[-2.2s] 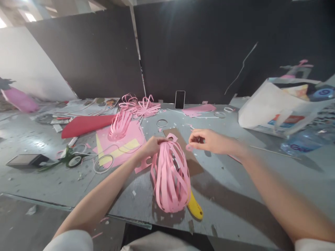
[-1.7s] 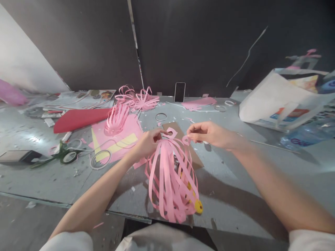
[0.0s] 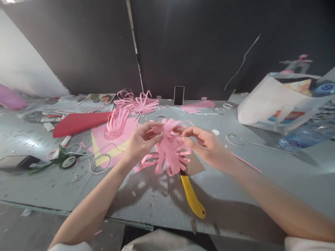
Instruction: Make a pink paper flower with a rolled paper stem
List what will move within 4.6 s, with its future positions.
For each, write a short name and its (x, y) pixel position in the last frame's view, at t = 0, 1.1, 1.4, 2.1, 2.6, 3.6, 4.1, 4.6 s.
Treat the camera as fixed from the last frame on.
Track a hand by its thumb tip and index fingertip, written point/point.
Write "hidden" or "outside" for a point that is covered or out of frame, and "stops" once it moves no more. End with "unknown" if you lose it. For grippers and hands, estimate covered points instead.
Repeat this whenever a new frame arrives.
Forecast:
left hand: (166, 135)/(164, 127) (167, 137)/(164, 126) (173, 142)/(169, 127) (172, 144)/(170, 132) stops
right hand: (182, 138)/(183, 142) (175, 140)/(176, 144) (175, 137)/(174, 140) stops

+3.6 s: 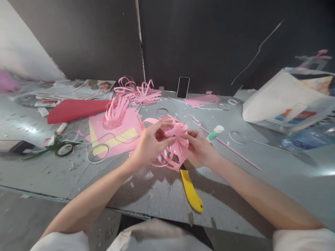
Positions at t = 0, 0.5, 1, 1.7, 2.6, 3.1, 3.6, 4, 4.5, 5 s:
left hand: (175, 139)/(175, 127) (175, 138)/(173, 127) (174, 137)/(172, 126) (176, 135)/(173, 125) (174, 134)/(167, 123) (178, 136)/(170, 125) stops

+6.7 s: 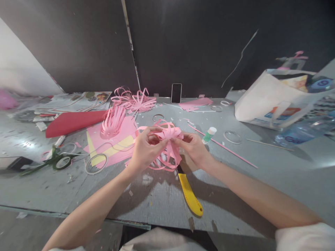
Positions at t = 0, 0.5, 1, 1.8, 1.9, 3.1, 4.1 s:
pink looped paper flower head: (166, 146) (164, 145) (152, 148) (152, 148) (153, 146) (153, 148) (151, 149)
left hand: (169, 140)/(162, 132) (166, 139)/(159, 130) (148, 142)/(144, 135) (148, 144)/(148, 138) (149, 142)/(147, 137) (147, 149)/(150, 142) (144, 151)/(148, 144)
right hand: (170, 139)/(169, 140) (170, 139)/(168, 140) (171, 145)/(169, 140) (167, 153)/(166, 153) (167, 153)/(165, 153) (166, 157)/(158, 150) (162, 166)/(154, 154)

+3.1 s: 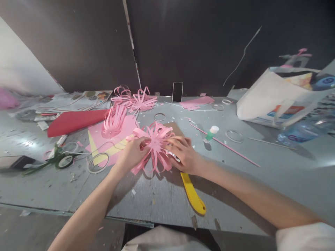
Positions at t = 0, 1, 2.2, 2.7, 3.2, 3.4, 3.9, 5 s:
pink looped paper flower head: (155, 147) (153, 148) (143, 120) (145, 107) (142, 117) (145, 120) (142, 120) (152, 125)
pink rolled paper stem: (224, 144) (224, 144) (224, 144) (224, 144) (224, 144) (224, 142) (225, 130) (230, 131)
left hand: (149, 148)/(152, 141) (146, 149)/(150, 143) (152, 98)/(153, 94) (140, 83)/(139, 79) (148, 97)/(150, 94) (152, 101)/(156, 99) (155, 104)/(159, 102) (167, 116)/(171, 114)
right hand: (168, 156)/(161, 149) (164, 165)/(156, 153) (202, 143)/(194, 137) (227, 135)/(225, 137) (220, 140)/(225, 142) (220, 142)/(225, 143) (228, 135)/(227, 138) (227, 135)/(221, 130)

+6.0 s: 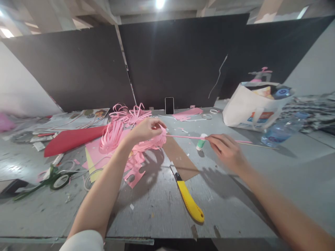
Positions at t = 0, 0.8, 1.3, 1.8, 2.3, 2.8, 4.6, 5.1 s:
pink looped paper flower head: (147, 139) (146, 140) (146, 141) (146, 143) (150, 143) (150, 147) hidden (153, 133)
pink rolled paper stem: (206, 139) (209, 139) (210, 140) (208, 141) (203, 144) (193, 147) (180, 147) (179, 147)
left hand: (161, 131)/(165, 130) (160, 129)/(164, 128) (160, 130)/(163, 129) (163, 130)/(164, 130) (168, 131)/(169, 132) (170, 136)/(171, 137) unknown
right hand: (213, 143)/(203, 138) (211, 144)/(201, 139) (210, 145)/(200, 140) (211, 146)/(200, 141) (207, 148)/(196, 143) (200, 151)/(190, 147) (197, 154)/(187, 149) (197, 154)/(187, 148)

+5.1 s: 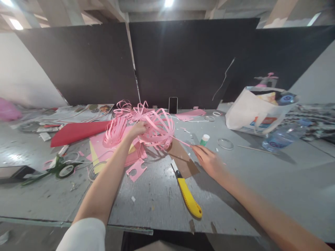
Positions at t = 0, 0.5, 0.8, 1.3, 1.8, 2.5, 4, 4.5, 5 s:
pink looped paper flower head: (157, 130) (159, 127) (158, 125) (159, 127) (161, 124) (160, 126) (135, 110) (142, 102) (129, 115)
pink rolled paper stem: (184, 144) (186, 140) (185, 139) (184, 141) (185, 139) (184, 140) (173, 134) (164, 137) hidden
left hand: (149, 130)/(148, 130) (147, 128)/(146, 128) (147, 126)/(147, 127) (154, 126)/(150, 127) (155, 121)/(159, 124) (157, 129)/(162, 127) (140, 111)/(138, 109) (139, 98)/(137, 97) (134, 96)/(135, 94)
right hand: (198, 153)/(189, 147) (199, 151)/(191, 144) (199, 151)/(192, 144) (199, 152)/(190, 144) (199, 150)/(192, 143) (199, 150)/(193, 145) (196, 150)/(194, 149) (190, 157)/(187, 156) (191, 156)/(188, 155)

